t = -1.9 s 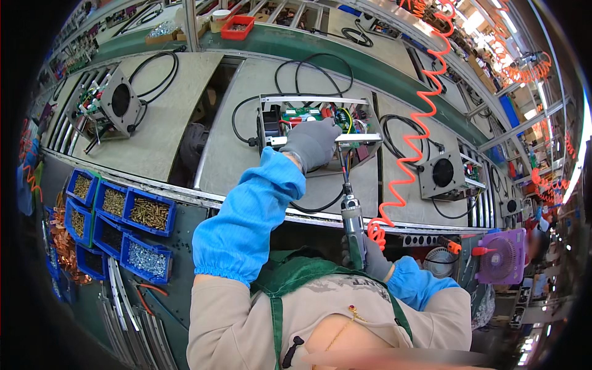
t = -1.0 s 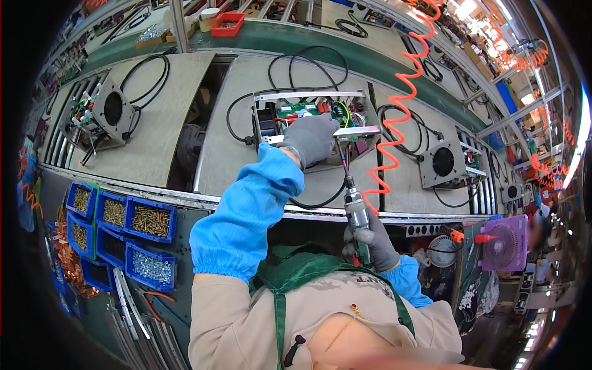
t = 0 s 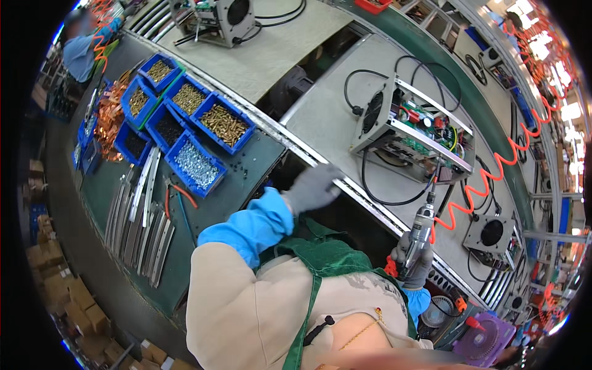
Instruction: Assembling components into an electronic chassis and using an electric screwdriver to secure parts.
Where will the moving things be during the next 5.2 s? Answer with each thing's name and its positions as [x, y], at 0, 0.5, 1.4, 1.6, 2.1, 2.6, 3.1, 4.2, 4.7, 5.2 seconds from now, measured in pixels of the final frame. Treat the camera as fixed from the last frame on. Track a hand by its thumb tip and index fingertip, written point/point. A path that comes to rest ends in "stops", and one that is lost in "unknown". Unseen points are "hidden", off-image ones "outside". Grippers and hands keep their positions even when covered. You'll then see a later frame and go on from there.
pneumatic screwdriver: [421, 231] [381, 230] [358, 234] [349, 234] [346, 236] [340, 236] [339, 232] [358, 248] [374, 239] [381, 229]
brass standoff: hidden hidden hidden hidden [321, 156] [316, 160] [310, 156] [350, 164] [394, 150] [405, 144]
left hand: [336, 190]/[341, 178] [220, 121]/[219, 117] [226, 116]/[225, 111] [286, 138]/[291, 135] [318, 145]/[323, 147] [315, 150]/[323, 147] [202, 153]/[199, 147] [329, 175]/[336, 169] [323, 152]/[326, 150] [370, 116]/[377, 108]
right hand: [429, 246]/[412, 231] [405, 244]/[376, 231] [376, 246]/[353, 225] [365, 258]/[345, 218] [356, 264]/[343, 221] [347, 266]/[340, 220] [345, 258]/[337, 214] [370, 273]/[358, 227] [376, 265]/[375, 221] [375, 248]/[389, 213]

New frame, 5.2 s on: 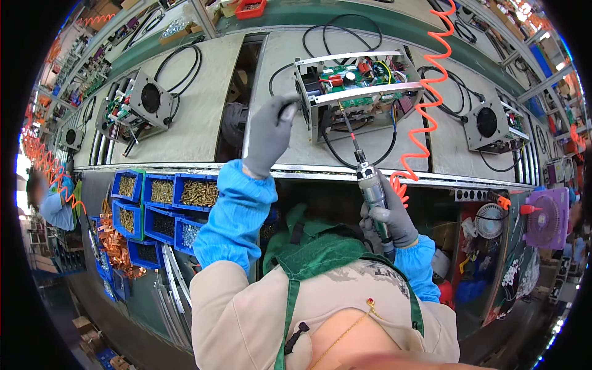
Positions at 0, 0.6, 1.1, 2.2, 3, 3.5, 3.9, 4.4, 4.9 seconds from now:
pneumatic screwdriver: [372, 191] [372, 184] [368, 183] [358, 186] [360, 185] [360, 183] [374, 210] [432, 193] [398, 141]
left hand: [294, 108]/[295, 97] [331, 93]/[334, 91] [322, 92]/[331, 95] [327, 107]/[329, 93] [328, 105]/[332, 91] [328, 109]/[335, 92] [361, 206]/[379, 190] [413, 225]/[423, 204] [320, 173]/[310, 155]
right hand: [374, 212]/[372, 173] [381, 200]/[376, 167] [373, 201]/[371, 166] [356, 210]/[367, 166] [360, 207]/[368, 163] [357, 207]/[369, 163] [369, 235]/[374, 189] [413, 221]/[421, 187] [369, 153]/[376, 134]

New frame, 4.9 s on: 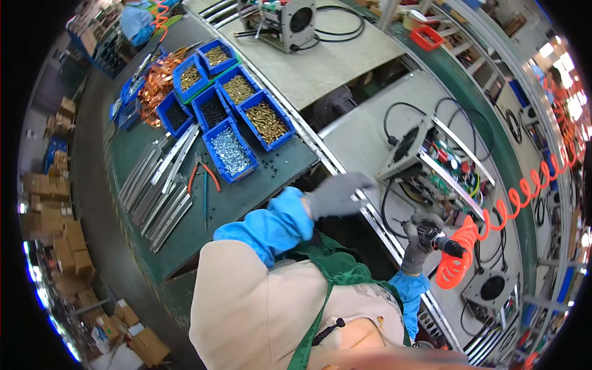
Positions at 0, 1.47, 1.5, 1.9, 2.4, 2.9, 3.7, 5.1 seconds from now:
pneumatic screwdriver: [435, 239] [538, 238] [539, 239] [543, 240] [547, 238] [546, 238] [550, 249] [554, 243]
small black screw: hidden hidden hidden hidden hidden [481, 193] [511, 187] [513, 187]
left hand: [367, 204]/[373, 184] [267, 161]/[264, 157] [267, 161]/[263, 157] [377, 157]/[381, 153] [467, 176]/[465, 188] [483, 180]/[477, 191] [495, 176]/[504, 166] [489, 180]/[488, 176]
right hand: [409, 225]/[426, 218] [530, 244]/[553, 214] [531, 245]/[553, 215] [544, 251]/[561, 222] [551, 249]/[564, 221] [549, 246]/[562, 219] [555, 255]/[565, 237] [554, 246]/[566, 228]

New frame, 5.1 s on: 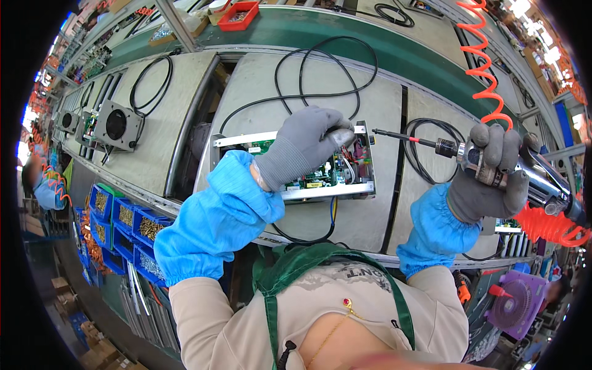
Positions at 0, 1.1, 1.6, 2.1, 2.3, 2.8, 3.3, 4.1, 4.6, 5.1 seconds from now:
pneumatic screwdriver: [518, 171] [503, 172] [505, 182] [506, 179] [506, 176] [506, 176] [512, 185] [507, 168] [490, 154] [471, 126]
small black screw: [375, 130] [339, 145] [346, 149] [347, 143] [347, 144] [351, 142] [370, 139] [366, 123] [361, 125] hidden
left hand: [345, 135]/[345, 127] [349, 157]/[343, 151] [338, 151]/[335, 140] [245, 144]/[200, 124] [255, 145]/[214, 136] [245, 143]/[215, 129] [318, 181]/[337, 178] [341, 125]/[340, 126] [353, 126]/[352, 124] [358, 127]/[360, 117]
right hand: [521, 178]/[535, 126] [517, 183]/[528, 129] [495, 187]/[517, 121] [512, 188]/[528, 130] [511, 191]/[526, 130] [509, 184]/[525, 131] [513, 193]/[532, 142] [509, 171]/[529, 108] [474, 150]/[495, 92] [431, 116]/[433, 60]

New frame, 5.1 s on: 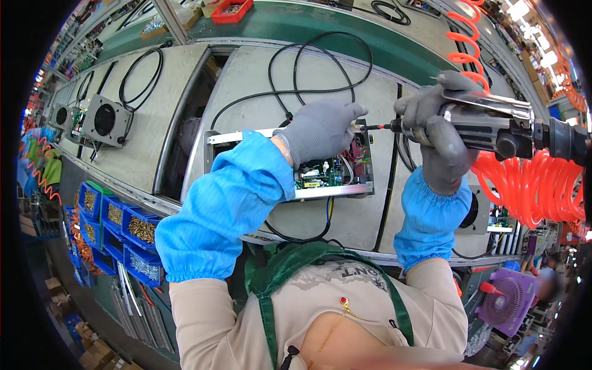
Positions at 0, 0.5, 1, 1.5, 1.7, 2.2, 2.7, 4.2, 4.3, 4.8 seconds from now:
pneumatic screwdriver: [472, 129] [469, 117] [451, 74] [466, 85] [450, 72] [462, 71] [488, 117] [499, 219] [499, 220] [500, 211]
black power cable with yellow and blue leads: [317, 237] [317, 237] [317, 237] [317, 237] [317, 237] [317, 237] [317, 237] [317, 237] [317, 237] [327, 230]
small black screw: hidden hidden hidden hidden hidden hidden hidden [362, 208] [363, 207] [378, 208]
left hand: [353, 124]/[356, 114] [358, 133]/[358, 124] [360, 136]/[366, 126] [363, 132]/[360, 125] [362, 133]/[355, 130] [343, 239]/[349, 217] [177, 245]/[174, 244] [353, 205]/[353, 186] [354, 202]/[355, 184] [329, 201]/[333, 212]
right hand: [432, 117]/[437, 62] [436, 110]/[441, 61] [409, 80]/[410, 40] [432, 84]/[437, 45] [426, 75]/[418, 35] [437, 70]/[427, 38] [520, 118]/[510, 105] [517, 223]/[527, 180] [515, 225]/[525, 182] [515, 214]/[521, 173]

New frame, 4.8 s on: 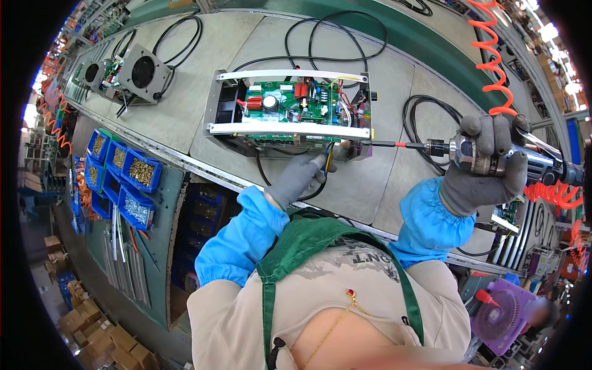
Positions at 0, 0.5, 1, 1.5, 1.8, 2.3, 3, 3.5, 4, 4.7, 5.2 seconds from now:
pneumatic screwdriver: [504, 160] [506, 165] [509, 171] [506, 166] [496, 156] [472, 136] [403, 111] [410, 113] [514, 142] [485, 119] [476, 117]
black power cable with yellow and blue leads: [319, 189] [318, 189] [313, 185] [318, 183] [326, 174] [333, 169] [349, 155] [333, 181] [327, 179] stops
small black screw: [363, 142] [372, 144] [378, 148] [381, 149] [377, 152] [375, 165] [388, 183] [387, 184] [384, 132] [368, 125] hidden
left hand: [324, 157]/[328, 171] [320, 159]/[324, 160] [321, 175]/[322, 171] [325, 175]/[329, 167] [336, 167]/[341, 159] [340, 166]/[342, 158] [349, 147]/[352, 146] [356, 128]/[361, 110] [351, 129]/[373, 119] [354, 126]/[370, 119] [359, 114]/[363, 86]
right hand: [522, 164]/[523, 116] [523, 171]/[527, 129] [521, 175]/[525, 135] [517, 171]/[518, 129] [507, 151]/[507, 109] [476, 138]/[463, 96] [384, 150]/[370, 113] [389, 154]/[375, 120] [531, 151]/[537, 87] [476, 116]/[475, 55] [457, 156]/[453, 91]

